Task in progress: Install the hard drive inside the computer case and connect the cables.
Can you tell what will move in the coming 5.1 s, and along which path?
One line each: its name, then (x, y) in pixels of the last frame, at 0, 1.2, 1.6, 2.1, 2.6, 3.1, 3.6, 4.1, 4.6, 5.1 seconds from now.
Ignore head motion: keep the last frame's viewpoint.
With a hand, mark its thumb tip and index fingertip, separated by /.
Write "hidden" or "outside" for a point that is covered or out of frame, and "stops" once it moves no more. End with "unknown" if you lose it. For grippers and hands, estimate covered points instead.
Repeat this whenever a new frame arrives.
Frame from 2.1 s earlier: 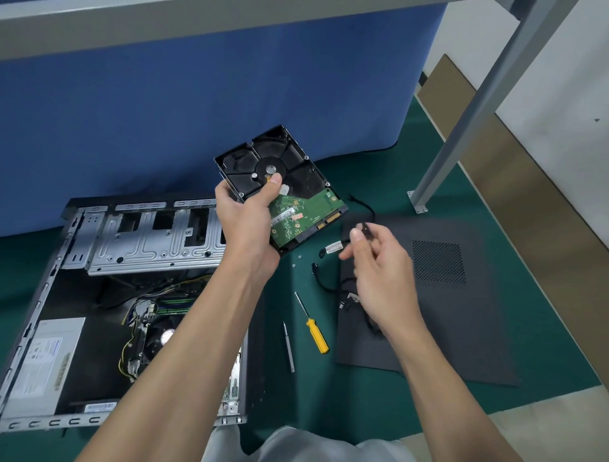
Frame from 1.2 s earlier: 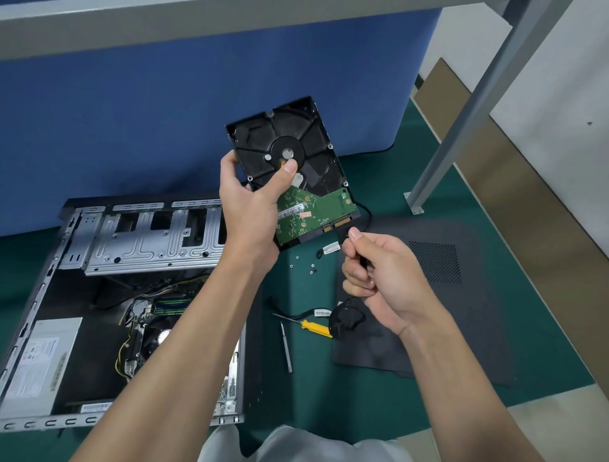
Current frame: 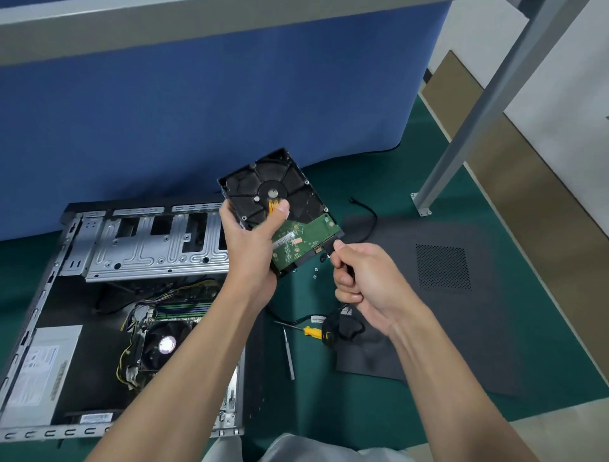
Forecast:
hard drive with green circuit board: (281, 210) (269, 218) (279, 208) (257, 209) (248, 202) (248, 206) (247, 210) (243, 217) (236, 232) (142, 251)
black multi-wire SATA power cable: (340, 321) (327, 306) (327, 306) (327, 306) (327, 306) (327, 306) (327, 306) (327, 306) (342, 270) (273, 302)
black SATA data cable with white label: (372, 219) (361, 232) (376, 247) (331, 335) (316, 296) (311, 280) (314, 280) (365, 334) (336, 262) (305, 209)
left hand: (290, 207)/(260, 195) (281, 215)/(252, 204) (294, 205)/(255, 189) (272, 206)/(231, 192) (262, 204)/(222, 186) (262, 207)/(219, 187) (264, 212)/(220, 195) (259, 214)/(219, 204) (249, 224)/(249, 218) (141, 240)/(163, 235)
right hand: (334, 244)/(338, 266) (361, 231)/(359, 233) (367, 213)/(346, 235) (301, 261)/(302, 256) (304, 262)/(287, 280) (305, 260)/(291, 277) (303, 257)/(293, 284) (298, 266)/(297, 261) (315, 287)/(332, 254) (331, 162)/(330, 193)

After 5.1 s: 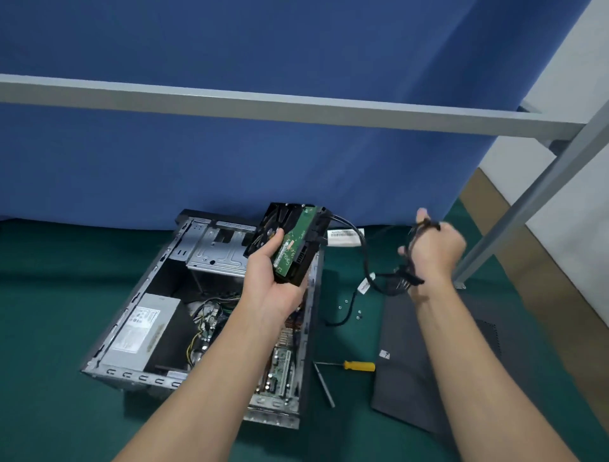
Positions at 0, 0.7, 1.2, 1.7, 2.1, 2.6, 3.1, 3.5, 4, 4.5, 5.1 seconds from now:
hard drive with green circuit board: (290, 238) (153, 236) (210, 288) (243, 316) (255, 315) (268, 316) (277, 311) (281, 301) (281, 262) stops
black multi-wire SATA power cable: (388, 284) (231, 298) (216, 355) stops
black SATA data cable with white label: (400, 238) (255, 294) (253, 351) (253, 351) (253, 351) (253, 351) (253, 351) (253, 351) (253, 351) (279, 326) (273, 329)
left hand: (295, 230)/(305, 232) (148, 233)/(109, 243) (212, 289)/(176, 287) (246, 312)/(223, 303) (262, 316)/(254, 297) (274, 320)/(268, 293) (285, 301)/(263, 292) (289, 291)/(273, 295) (273, 306)/(272, 302) (264, 341)/(275, 343) (285, 312)/(273, 323)
right hand: (422, 212)/(422, 230) (251, 312)/(260, 312) (250, 277)/(256, 280) (259, 315)/(275, 320) (269, 322)/(291, 318) (277, 329)/(295, 330) (264, 331)/(282, 341) (275, 324)/(292, 330) (285, 308)/(285, 301) (274, 336)/(292, 327) (264, 359)/(281, 344)

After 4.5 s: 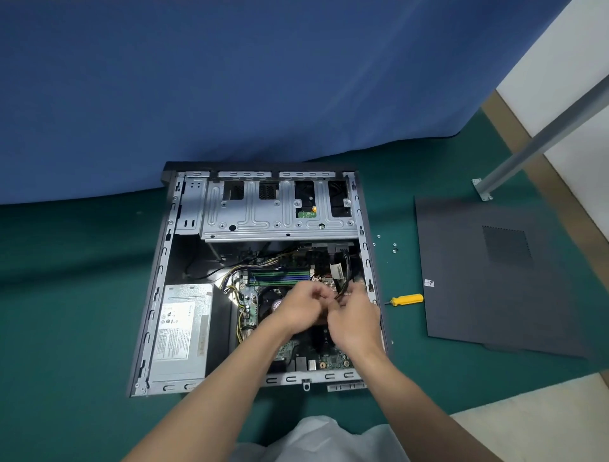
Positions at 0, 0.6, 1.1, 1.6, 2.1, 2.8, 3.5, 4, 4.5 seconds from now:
black SATA data cable with white label: (337, 287) (333, 292) (332, 295) (322, 302) (318, 290) (319, 278) (326, 286) (327, 291) (324, 295)
left hand: (322, 305)/(335, 304) (335, 268)/(325, 283) (328, 276)/(327, 278) (311, 345)/(296, 365) (313, 305)/(320, 321) (308, 327)/(305, 315) (316, 275)/(322, 280) (316, 279)/(325, 281) (305, 270)/(319, 272)
right hand: (334, 298)/(347, 282) (334, 327)/(344, 305) (324, 320)/(327, 327) (312, 310)/(312, 323) (319, 250)/(318, 269) (326, 220)/(319, 245) (364, 319)/(367, 321) (359, 306)/(358, 314) (361, 305)/(361, 314)

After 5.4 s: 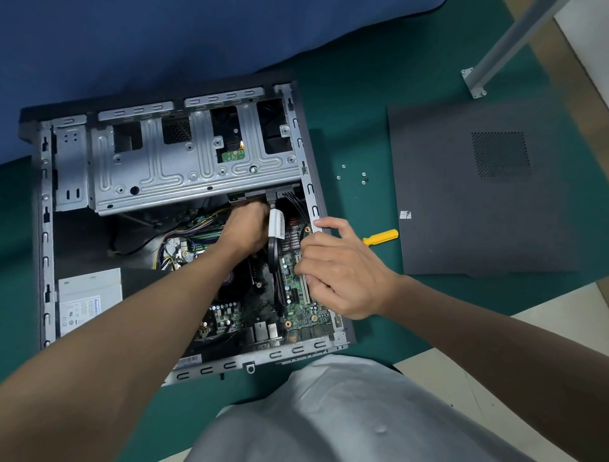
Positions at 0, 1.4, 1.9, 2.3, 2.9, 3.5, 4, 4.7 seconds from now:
black multi-wire SATA power cable: (298, 214) (298, 214) (298, 214) (298, 214) (298, 214) (287, 197) (274, 198) (286, 214)
black SATA data cable with white label: (274, 253) (277, 254) (277, 257) (279, 252) (288, 234) (279, 263) stops
left hand: (258, 226)/(263, 229) (256, 220)/(264, 223) (258, 224)/(267, 233) (259, 228)/(267, 225) (301, 281)/(265, 259) (268, 206)/(265, 208) (250, 177)/(246, 200) (241, 229)/(264, 243)
right hand: (308, 265)/(309, 271) (311, 264)/(310, 271) (310, 266)/(307, 271) (308, 279)/(314, 275) (266, 238)/(260, 238) (278, 186)/(278, 175) (258, 250)/(276, 251) (309, 226)/(292, 223)

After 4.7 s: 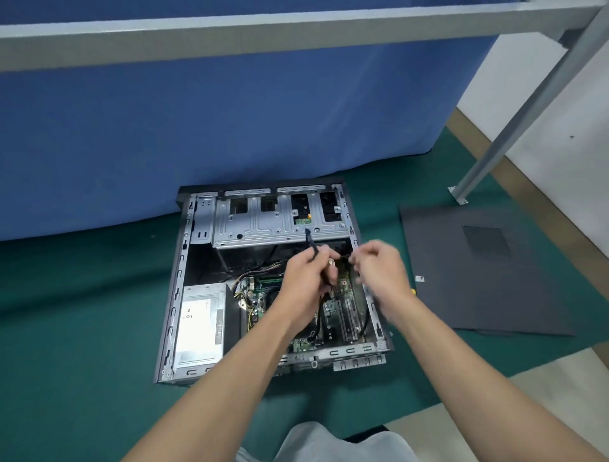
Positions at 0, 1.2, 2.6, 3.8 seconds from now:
black multi-wire SATA power cable: (340, 257) (325, 275) (324, 248) (336, 273)
left hand: (326, 250)/(339, 259) (330, 267)/(327, 270) (310, 267)/(323, 283) (262, 294)/(274, 274)
right hand: (362, 257)/(351, 254) (338, 292)/(330, 298) (330, 246)/(344, 262) (286, 256)/(283, 263)

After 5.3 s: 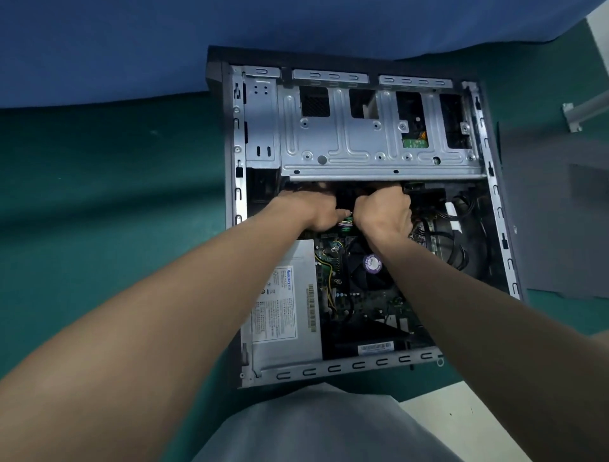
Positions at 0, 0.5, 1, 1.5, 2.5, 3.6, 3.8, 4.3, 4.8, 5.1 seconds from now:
black multi-wire SATA power cable: (436, 233) (438, 232) (440, 232) (437, 225) (443, 219) (439, 211) (430, 209) (426, 219) stops
left hand: (347, 210)/(323, 206) (344, 213)/(325, 209) (337, 223)/(320, 211) (327, 230)/(319, 220) (342, 228)/(322, 217) (347, 225)/(327, 216) (332, 227)/(322, 223) (410, 202)/(396, 208) (440, 166)/(417, 189) (431, 164)/(404, 188)
right hand: (368, 198)/(375, 199) (366, 196)/(379, 198) (366, 193)/(383, 196) (364, 195)/(375, 198) (362, 196)/(371, 197) (355, 190)/(356, 185) (356, 208)/(359, 201) (468, 200)/(451, 192) (539, 199)/(526, 193) (503, 197)/(488, 192)

